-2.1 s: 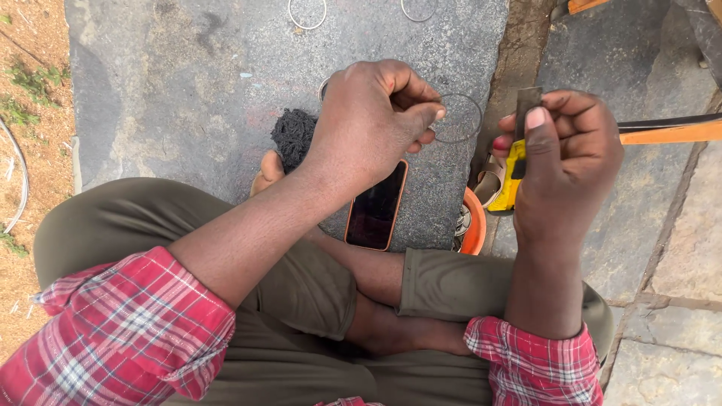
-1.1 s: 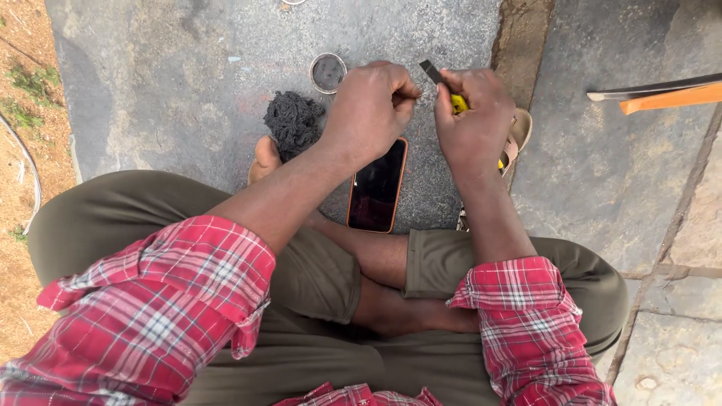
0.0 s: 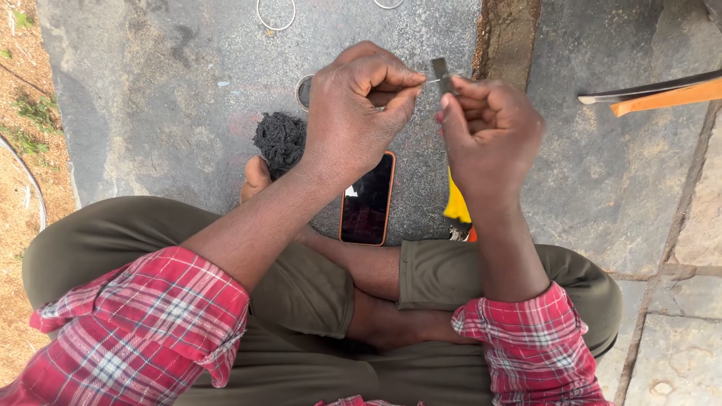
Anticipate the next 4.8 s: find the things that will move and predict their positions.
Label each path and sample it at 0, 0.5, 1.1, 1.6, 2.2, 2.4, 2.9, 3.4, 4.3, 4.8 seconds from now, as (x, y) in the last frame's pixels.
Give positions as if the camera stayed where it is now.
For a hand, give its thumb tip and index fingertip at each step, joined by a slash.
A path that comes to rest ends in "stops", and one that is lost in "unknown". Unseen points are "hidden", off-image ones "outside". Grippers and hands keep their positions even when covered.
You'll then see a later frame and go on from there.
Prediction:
yellow utility knife: (451, 141) (460, 140) (448, 141) (444, 134) (439, 156) (440, 154) (435, 152) (456, 147) (451, 145) (448, 143)
thin dark metal ring: (428, 82) (436, 74) (429, 74) (428, 83) (436, 82) (428, 93) (431, 88) (421, 72) (433, 97) (425, 90)
left hand: (417, 88)/(413, 88) (417, 91)/(417, 88) (413, 90)/(410, 85) (417, 85)/(422, 75) (434, 96)/(428, 44) (410, 93)/(410, 39) (406, 91)/(404, 87) (393, 78)/(386, 85) (411, 98)/(419, 69) (400, 95)/(407, 80)
right hand: (439, 103)/(445, 92) (449, 97)/(456, 83) (442, 98)/(448, 86) (428, 104)/(433, 94) (431, 102)/(434, 96) (435, 100)/(438, 92) (424, 109)/(432, 103) (448, 107)/(456, 103) (417, 119)/(421, 107) (432, 107)/(439, 110)

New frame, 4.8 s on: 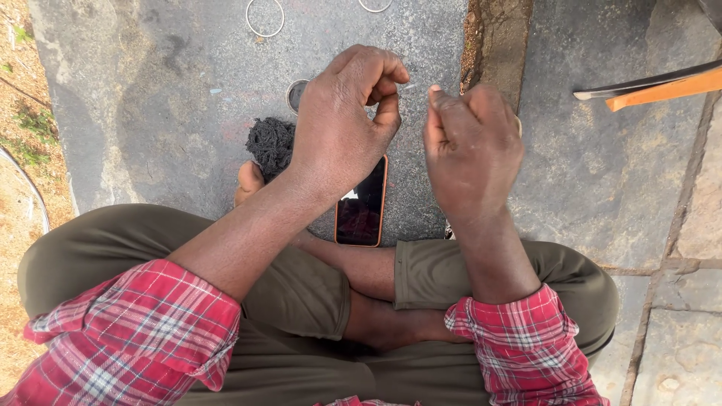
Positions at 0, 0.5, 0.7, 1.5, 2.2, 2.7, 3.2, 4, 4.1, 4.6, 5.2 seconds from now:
yellow utility knife: (442, 141) (437, 147) (444, 148) (441, 136) (468, 131) (445, 147) (444, 168) (418, 152) (390, 166) (410, 170) (404, 174)
thin dark metal ring: (417, 88) (420, 70) (425, 76) (412, 86) (407, 74) (423, 93) (418, 91) (312, 132) (324, 142) (356, 131) (369, 136)
left hand: (392, 94)/(398, 79) (393, 87)/(396, 61) (402, 91)/(406, 67) (395, 90)/(401, 85) (382, 85)/(388, 71) (402, 94)/(399, 41) (425, 111)/(417, 36) (312, 104)/(334, 120) (325, 118)/(345, 127) (364, 147)/(368, 128) (372, 165)/(372, 122)
right hand: (425, 105)/(432, 108) (423, 112)/(431, 110) (432, 105)/(437, 102) (420, 106)/(425, 95) (457, 95)/(463, 85) (448, 98)/(449, 86) (473, 96)/(457, 85) (385, 128)/(393, 106) (359, 151)/(360, 132) (380, 146)/(392, 146) (367, 166)/(377, 160)

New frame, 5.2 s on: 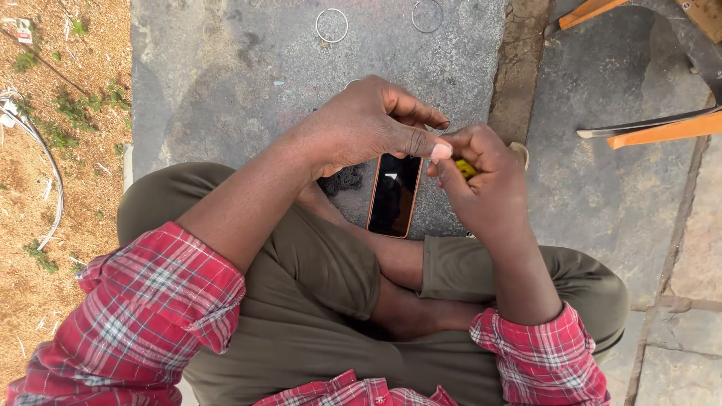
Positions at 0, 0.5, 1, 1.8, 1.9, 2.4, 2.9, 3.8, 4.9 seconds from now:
yellow utility knife: (464, 168) (469, 169) (455, 173) (483, 159) (484, 158) (482, 157) (462, 165) (473, 192) (497, 151)
thin dark metal ring: (440, 133) (438, 130) (431, 134) (415, 141) (414, 142) (418, 142) (431, 134) (435, 140) (419, 139)
left hand: (445, 154)/(438, 124) (444, 148)/(436, 119) (440, 156)/(437, 123) (437, 127)/(407, 137) (437, 130)/(405, 143) (437, 130)/(415, 140) (433, 151)/(432, 115) (439, 177)/(451, 118) (440, 139)/(419, 147)
right hand: (432, 159)/(441, 155) (444, 150)/(449, 144) (427, 160)/(430, 157) (430, 144)/(445, 139) (433, 137)/(446, 135) (440, 136)/(451, 133) (429, 147)/(433, 151) (466, 139)/(452, 143) (445, 131)/(461, 137)

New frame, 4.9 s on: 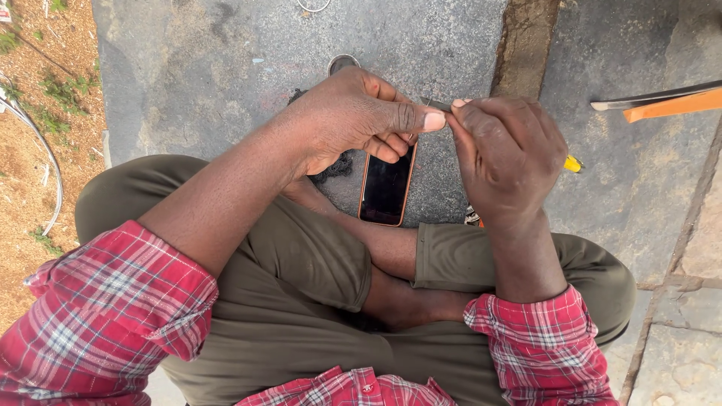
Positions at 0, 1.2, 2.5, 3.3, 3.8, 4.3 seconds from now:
yellow utility knife: (502, 134) (468, 139) (504, 127) (470, 127) (471, 123) (503, 120)
thin dark metal ring: (415, 122) (431, 87) (421, 88) (441, 101) (435, 103) (435, 98)
left hand: (438, 122)/(416, 130) (412, 67)/(432, 79) (419, 101)/(425, 57) (425, 109)/(444, 79) (418, 114)/(438, 81) (415, 101)/(435, 80)
right hand: (444, 112)/(462, 119) (438, 115)/(447, 93) (495, 95)/(502, 92) (449, 96)/(456, 94) (454, 93)/(463, 91) (485, 84)/(490, 85)

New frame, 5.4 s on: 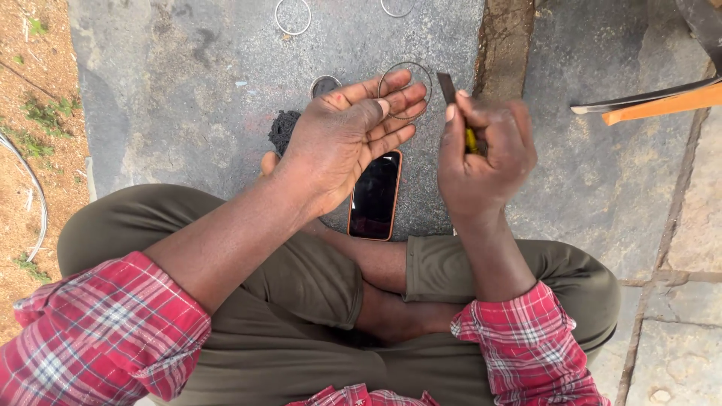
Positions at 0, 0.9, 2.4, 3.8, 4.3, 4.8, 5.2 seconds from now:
yellow utility knife: (470, 139) (449, 139) (471, 162) (418, 175) (408, 174) (410, 176) (422, 170)
thin dark metal ring: (405, 90) (416, 108) (425, 142) (401, 98) (401, 96) (398, 94) (399, 82)
left hand: (382, 97)/(403, 77) (396, 116)/(414, 95) (411, 130)/(423, 138) (375, 85)/(416, 78) (373, 85)/(417, 71) (369, 84)/(413, 68) (366, 81)/(410, 63)
right hand: (452, 103)/(456, 113) (437, 106)/(444, 102) (433, 151)/(449, 146) (408, 139)/(413, 121) stops

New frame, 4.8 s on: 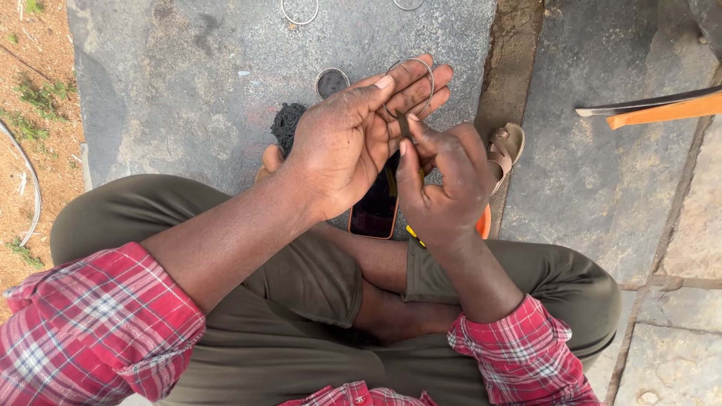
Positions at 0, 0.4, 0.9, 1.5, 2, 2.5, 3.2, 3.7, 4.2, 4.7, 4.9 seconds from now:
yellow utility knife: (417, 174) (429, 168) (435, 163) (436, 167) (483, 137) (474, 148) (433, 168) (448, 149) (455, 148) (454, 151) (450, 154)
thin dark metal ring: (407, 89) (410, 76) (409, 80) (416, 79) (423, 88) (421, 94) (411, 95) (427, 100) (436, 105) (425, 112) (424, 110)
left hand: (378, 77)/(424, 62) (376, 74)/(421, 57) (384, 75)/(427, 58) (394, 81)/(427, 60) (421, 108)/(441, 77) (413, 113)/(427, 65) (407, 99)/(411, 73) (411, 111)/(418, 85) (418, 112)/(423, 91) (414, 113)/(426, 91) (413, 116)/(425, 95)
right hand: (412, 138)/(419, 119) (412, 135)/(419, 121) (426, 131)/(433, 114) (428, 134)/(433, 120) (453, 111)/(466, 93) (452, 113)/(461, 109) (428, 126)/(438, 105) (441, 119)/(448, 109) (454, 113)/(460, 112) (431, 124)/(439, 121) (437, 117)/(444, 127)

